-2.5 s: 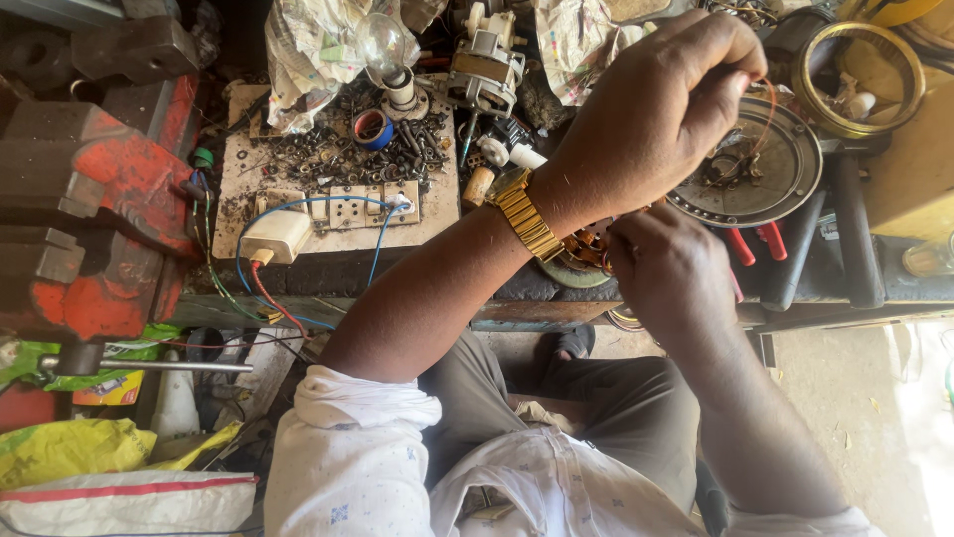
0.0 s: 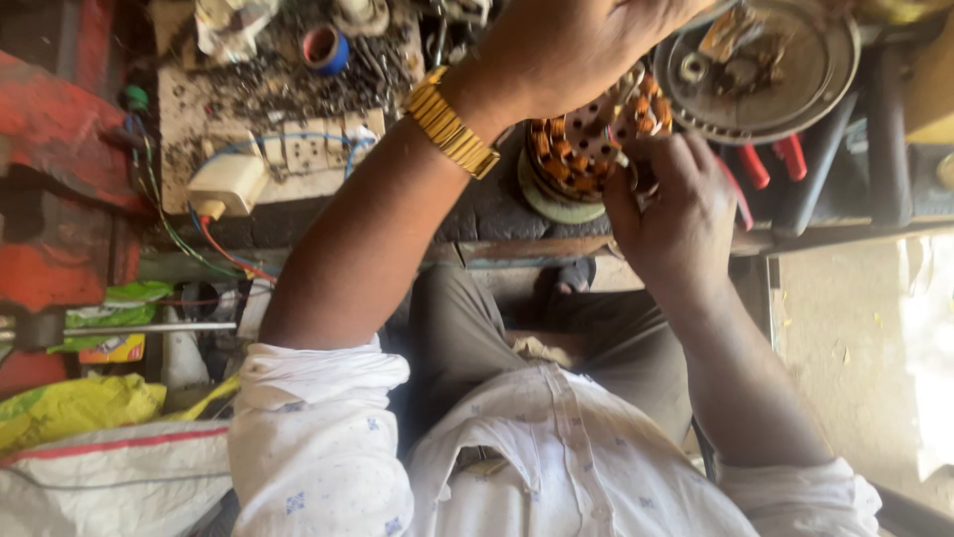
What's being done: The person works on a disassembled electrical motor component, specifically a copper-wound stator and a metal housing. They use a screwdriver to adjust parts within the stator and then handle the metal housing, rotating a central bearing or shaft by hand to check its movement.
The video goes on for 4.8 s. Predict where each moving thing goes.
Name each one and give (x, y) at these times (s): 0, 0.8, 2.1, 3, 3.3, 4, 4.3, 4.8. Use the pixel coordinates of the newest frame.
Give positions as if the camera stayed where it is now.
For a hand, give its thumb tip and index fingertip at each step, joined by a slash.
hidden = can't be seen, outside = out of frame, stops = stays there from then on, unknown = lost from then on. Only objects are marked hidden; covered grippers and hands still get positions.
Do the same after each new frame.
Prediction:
copper-wound stator: (596, 134) (609, 151) (597, 156) (604, 158) (610, 163) (577, 170) (574, 177) (571, 167)
left hand: (689, 10)/(681, 0) (677, 73)/(680, 61) (684, 30)/(699, 24) (698, 19)/(709, 15) (715, 24)/(728, 20) outside (699, 21)/(708, 11) outside
right hand: (620, 171)/(632, 157) (624, 170)/(635, 159) (612, 156)/(627, 162) (610, 160)/(627, 145) (606, 161)/(620, 144) (593, 157)/(619, 151) (589, 154)/(611, 149) (586, 152)/(607, 150)

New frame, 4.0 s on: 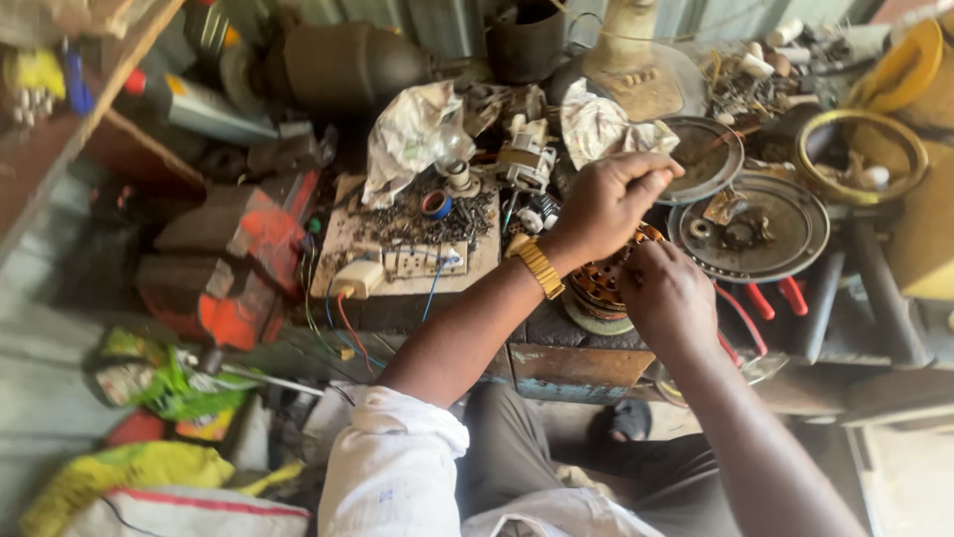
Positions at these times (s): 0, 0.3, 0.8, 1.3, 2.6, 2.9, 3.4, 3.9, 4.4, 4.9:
copper-wound stator: (608, 277) (605, 281) (604, 276) (609, 271) (600, 274) (595, 277) (608, 263) stops
thin orange lead wire: (715, 146) (709, 143) (698, 139) (700, 146) hidden hidden hidden (641, 166) (632, 204) hidden
left hand: (668, 173)/(678, 173) (670, 183)/(678, 179) (661, 169)/(673, 165) (660, 170)/(670, 166) (656, 173)/(670, 172) (667, 181)/(680, 178) (625, 190)/(637, 166) (630, 232)/(634, 208) (632, 240)/(642, 218) (637, 226)/(647, 207)
right hand: (621, 271)/(640, 268) (616, 267)/(633, 265) (615, 267)/(632, 268) (614, 261)/(629, 262) (617, 271)/(635, 271) (610, 262)/(622, 259) (660, 212)/(658, 200) (630, 166)/(622, 169) (634, 156)/(625, 155) (635, 235)/(666, 193)

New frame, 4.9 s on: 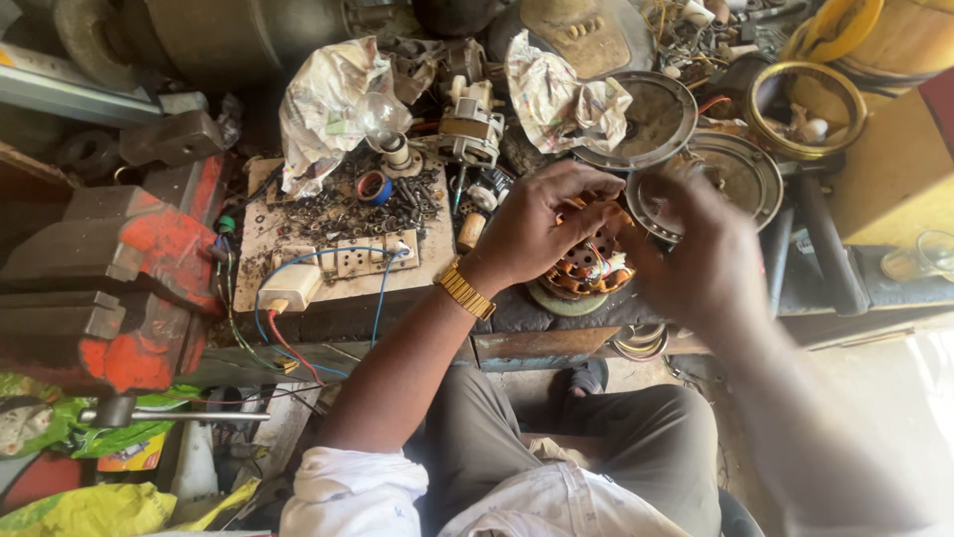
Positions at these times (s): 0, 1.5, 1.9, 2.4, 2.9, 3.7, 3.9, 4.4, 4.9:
copper-wound stator: (587, 257) (571, 263) (576, 260) (573, 265) (569, 275) stops
thin orange lead wire: hidden hidden (614, 149) (614, 133) (612, 126) (658, 168) (683, 212) hidden hidden
left hand: (609, 214)/(617, 191) (619, 165)/(641, 164) (613, 152)/(636, 150) (612, 141)/(635, 135) (616, 131)/(640, 116) (659, 176)/(682, 170) (667, 218)/(692, 211) (599, 232)/(595, 208) (599, 220)/(589, 206)
right hand: (611, 228)/(642, 177) (584, 265)/(598, 254) (577, 286)/(600, 255) (573, 279)/(585, 247) (571, 269)/(588, 257) (606, 263)/(607, 253) (729, 235)/(765, 206) (691, 330)/(661, 302) (697, 354)/(687, 356)

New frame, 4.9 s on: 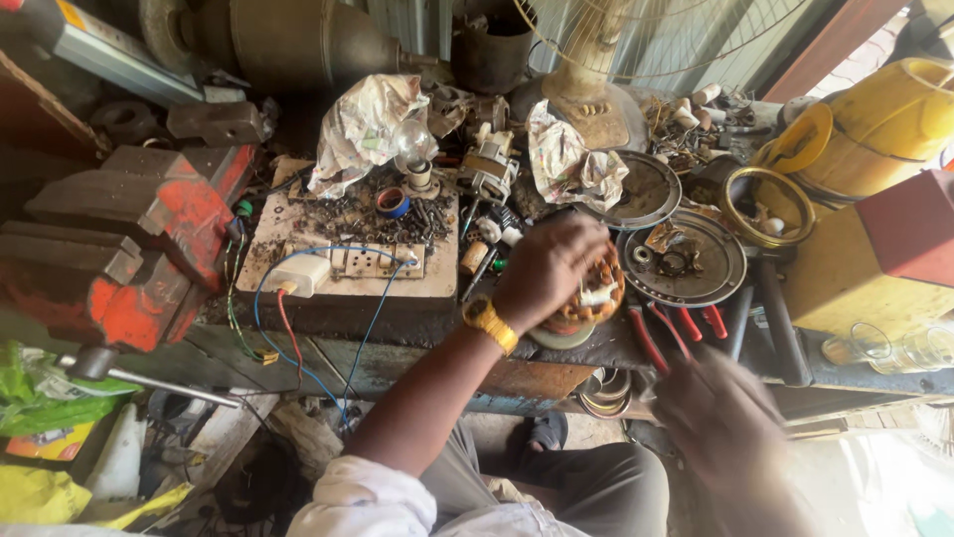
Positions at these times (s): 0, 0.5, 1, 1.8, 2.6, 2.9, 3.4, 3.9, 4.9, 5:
copper-wound stator: (581, 292) (581, 292) (581, 292) (581, 292) (592, 262) (589, 263) (587, 262) (583, 273) stops
left hand: (611, 245)/(604, 232) (610, 329)/(604, 287) (570, 459)/(553, 445) (514, 265)/(516, 267) (541, 254)/(540, 262) (548, 266)/(554, 254) (561, 263)/(562, 249) (559, 274)/(571, 263) (590, 237)/(595, 235) (589, 240)/(593, 234)
right hand: (682, 372)/(674, 372) (757, 488)/(740, 477) (779, 529)/(754, 507) (655, 384)/(636, 367) (627, 269)/(620, 254) (595, 254)/(592, 247) (582, 266)/(577, 250) (580, 273)/(573, 255) (584, 249)/(586, 225) (593, 255)/(590, 229)

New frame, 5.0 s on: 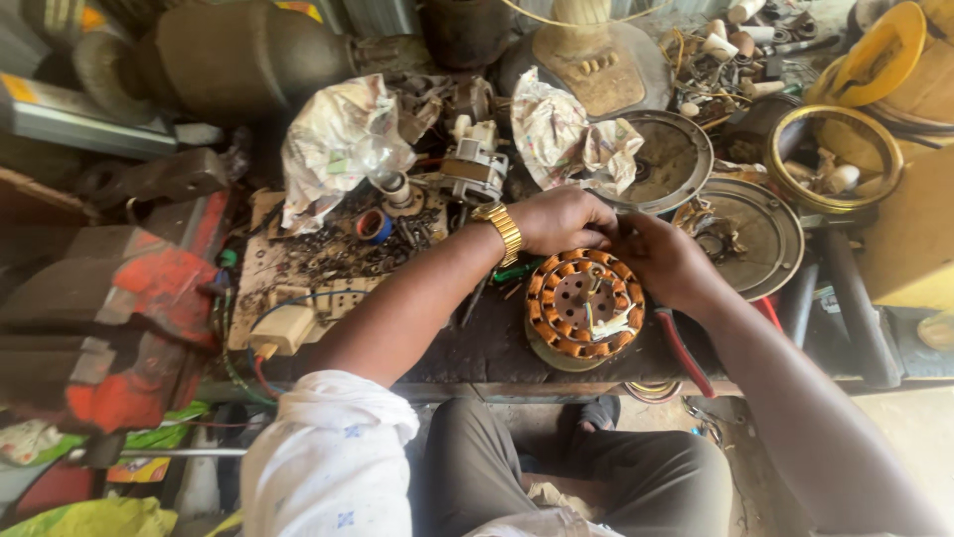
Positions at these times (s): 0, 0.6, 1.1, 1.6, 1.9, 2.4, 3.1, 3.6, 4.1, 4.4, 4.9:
copper-wound stator: (584, 303) (584, 303) (596, 314) (597, 319) (594, 319) (598, 321) stops
left hand: (604, 246)/(609, 236) (591, 297)/(590, 265) (609, 280)/(602, 264) (608, 285)/(605, 265) (606, 290)/(606, 262) (604, 281)/(598, 273) (604, 283)/(608, 264) (611, 295)/(611, 265) (617, 282)/(609, 271) (610, 273)/(608, 261) (604, 264)/(602, 257)
right hand: (612, 258)/(607, 226) (658, 365)/(664, 342) (626, 304)/(624, 265) (623, 294)/(631, 277) (620, 300)/(635, 288) (639, 292)/(644, 255) (622, 279)/(630, 264) (629, 270)/(626, 259) (632, 273)/(629, 263) (638, 274)/(632, 265) (661, 270)/(651, 255)

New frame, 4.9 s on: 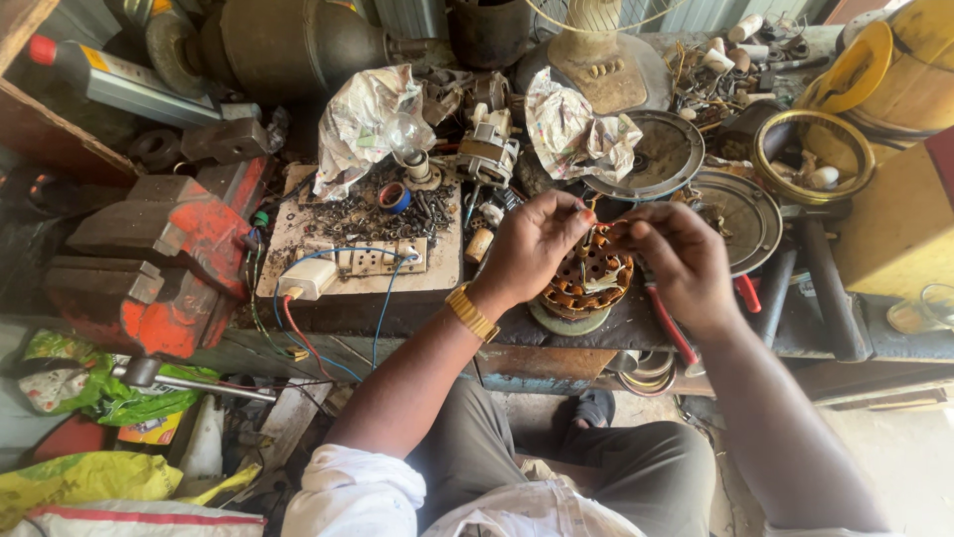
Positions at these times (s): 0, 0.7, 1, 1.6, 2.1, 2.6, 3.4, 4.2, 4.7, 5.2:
copper-wound stator: (584, 272) (584, 275) (577, 270) (577, 270) (575, 266) (579, 263) (590, 260) (579, 251) (568, 246) (575, 250)
crumpled newspaper piece: (578, 131) (578, 131) (578, 131) (578, 131) (578, 131) (578, 131) (578, 131) (554, 114) (696, 111) (715, 95)
stained brown rag: (689, 200) (689, 200) (689, 200) (683, 210) (792, 159) (760, 182) stops
left hand: (590, 222)/(590, 220) (573, 343)/(533, 263) (564, 331)/(525, 260) (558, 326)/(529, 263) (559, 325)/(526, 266) (577, 329)/(528, 239) (602, 236)/(600, 218) (595, 235)/(587, 223) stops
right hand: (639, 232)/(631, 220) (658, 331)/(665, 305) (685, 310)/(700, 294) (692, 224)/(706, 204) (893, 149)/(899, 141) (668, 222)/(691, 197) (654, 206)/(656, 193) (563, 151)/(560, 109) (726, 111)/(722, 89) (669, 206)/(642, 189)

